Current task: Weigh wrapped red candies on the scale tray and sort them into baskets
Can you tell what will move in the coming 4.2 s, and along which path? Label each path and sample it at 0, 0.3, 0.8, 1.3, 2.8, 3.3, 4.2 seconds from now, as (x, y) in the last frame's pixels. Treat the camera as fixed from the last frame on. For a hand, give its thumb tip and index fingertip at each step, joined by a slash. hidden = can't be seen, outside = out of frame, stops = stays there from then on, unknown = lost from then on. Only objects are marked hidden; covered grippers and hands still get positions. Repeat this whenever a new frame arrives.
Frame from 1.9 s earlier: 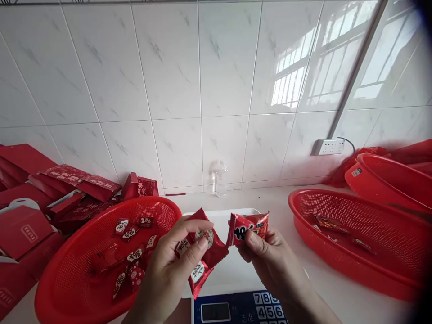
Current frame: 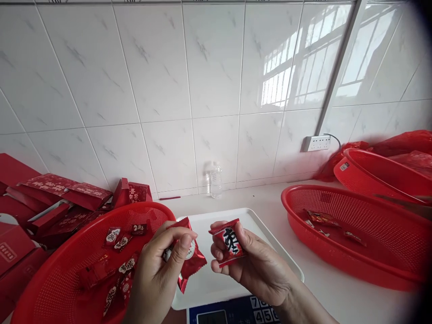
red candy packet with large black characters: (228, 242) (232, 230) (241, 208) (237, 211) (227, 226) (226, 224) (233, 250)
red candy packet with round white label: (190, 250) (192, 247) (198, 250) (201, 248) (205, 248) (201, 240) (223, 221)
narrow red candy packet with oblong white label: (180, 275) (180, 271) (185, 270) (188, 266) (192, 264) (183, 263) (191, 252)
left hand: (189, 233)/(196, 238) (193, 233)/(200, 233) (201, 238)/(206, 239) (202, 237)/(209, 234) (209, 235)/(214, 235) (200, 233)/(193, 212) (193, 245)/(180, 205)
right hand: (236, 220)/(213, 227) (240, 212)/(216, 208) (241, 198)/(235, 199) (240, 201)/(227, 205) (215, 232)/(215, 241) (222, 229)/(220, 203) (228, 228)/(221, 234)

